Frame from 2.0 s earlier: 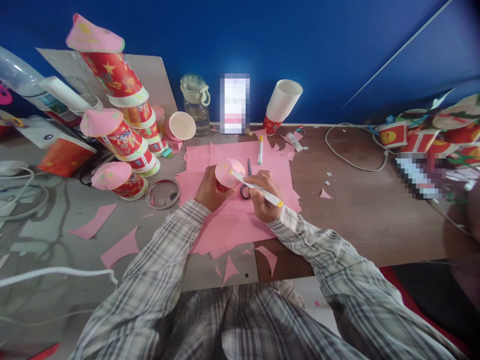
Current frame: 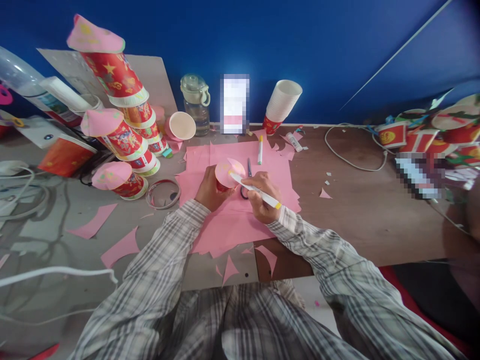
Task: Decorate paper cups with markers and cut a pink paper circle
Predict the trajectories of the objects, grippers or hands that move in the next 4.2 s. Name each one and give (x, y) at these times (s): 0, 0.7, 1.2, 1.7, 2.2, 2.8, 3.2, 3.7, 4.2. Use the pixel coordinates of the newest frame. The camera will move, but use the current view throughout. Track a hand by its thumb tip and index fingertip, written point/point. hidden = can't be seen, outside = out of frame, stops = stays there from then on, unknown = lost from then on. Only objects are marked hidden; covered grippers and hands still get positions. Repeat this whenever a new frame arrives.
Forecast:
white marker with yellow end: (257, 192) (259, 191) (260, 192) (260, 191) (260, 191) (259, 190) (261, 192) (258, 169) (254, 166)
right hand: (245, 194)/(238, 183) (248, 195)/(239, 184) (249, 194)/(240, 184) (249, 193)/(239, 185) (250, 194)/(240, 186) (248, 194)/(239, 183) (249, 195)/(240, 183) (246, 174)/(248, 157) (244, 170)/(249, 154)

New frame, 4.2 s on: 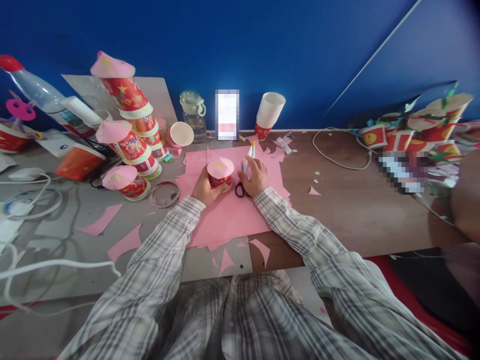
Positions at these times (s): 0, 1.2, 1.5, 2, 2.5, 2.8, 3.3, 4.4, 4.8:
red paper cup with pink cone top: (220, 172) (210, 168) (212, 167) (214, 168) (214, 171) stops
white marker with yellow end: (248, 168) (245, 164) (246, 164) (246, 159) (260, 141) (256, 146) (249, 144) stops
left hand: (227, 184)/(218, 165) (219, 181)/(207, 162) (218, 181)/(208, 164) (220, 180)/(210, 164) stops
right hand: (239, 171)/(243, 157) (231, 181)/(241, 152) (235, 178)/(241, 152) (242, 176)/(239, 157) (262, 152)/(255, 145) (259, 152)/(252, 148) (255, 152)/(249, 150) (254, 151)/(247, 146) (251, 152)/(246, 148)

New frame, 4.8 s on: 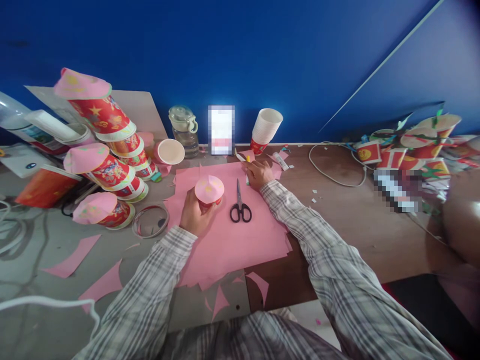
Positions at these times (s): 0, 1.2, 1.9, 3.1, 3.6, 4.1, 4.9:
white marker with green end: (247, 180) hidden hidden (250, 172) (254, 168) (281, 201) (267, 231)
yellow marker cap: (248, 159) hidden hidden (248, 157) (252, 151) (246, 176) (227, 222)
left hand: (213, 203)/(203, 187) (213, 203)/(203, 187) (213, 204)/(203, 187) (215, 202)/(207, 186) (216, 202)/(206, 185) (216, 202)/(193, 177) (229, 224)/(234, 219)
right hand: (247, 168)/(241, 163) (242, 160)/(239, 153) (239, 159)/(236, 151) (250, 177)/(251, 161) (246, 175)/(244, 168) (278, 171)/(267, 171) (281, 178)/(267, 190)

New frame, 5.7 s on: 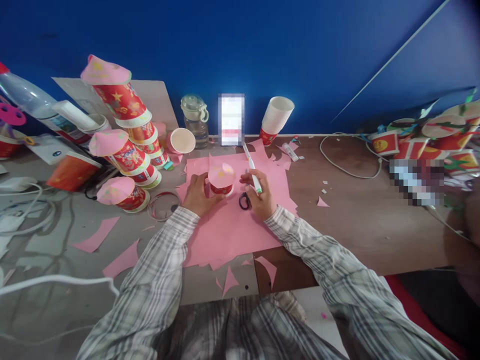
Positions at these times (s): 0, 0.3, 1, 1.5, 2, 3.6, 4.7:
red paper cup with pink cone top: (221, 179) (220, 177) (231, 181) (248, 171) (247, 171) (238, 181) (232, 184)
white marker with green end: (255, 181) (250, 183) (251, 187) (267, 178) (266, 179) (257, 183) (251, 190)
right hand: (243, 188)/(247, 172) (237, 194)/(241, 175) (242, 201)/(239, 186) (250, 185)/(258, 176) (250, 185)/(257, 176) (245, 196)/(248, 184) (239, 204)/(235, 198)

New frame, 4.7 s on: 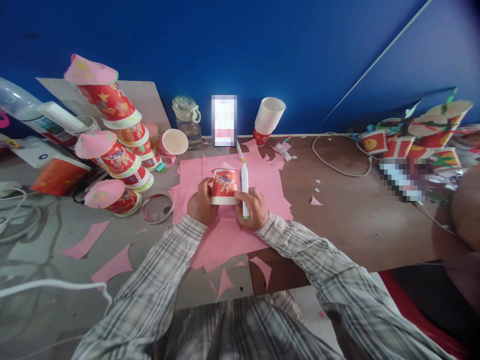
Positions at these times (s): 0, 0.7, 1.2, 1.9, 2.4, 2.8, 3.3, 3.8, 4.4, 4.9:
red paper cup with pink cone top: (225, 185) (229, 181) (217, 176) stops
white marker with green end: (245, 191) (250, 187) (263, 184) (253, 189) (249, 202) stops
left hand: (215, 195)/(211, 180) (220, 193)/(232, 194) (217, 188)/(220, 184) (216, 187)/(222, 183) (214, 186)/(220, 184) (213, 186)/(220, 184) (214, 185)/(219, 182) (209, 179)/(221, 181) (208, 180)/(218, 180) (210, 181)/(216, 179)
right hand: (233, 206)/(228, 199) (238, 199)/(236, 195) (253, 195)/(252, 183) (250, 190)/(245, 185) (239, 205)/(235, 195) (239, 203)/(236, 195) (242, 201)/(236, 194) (242, 199)/(237, 193) stops

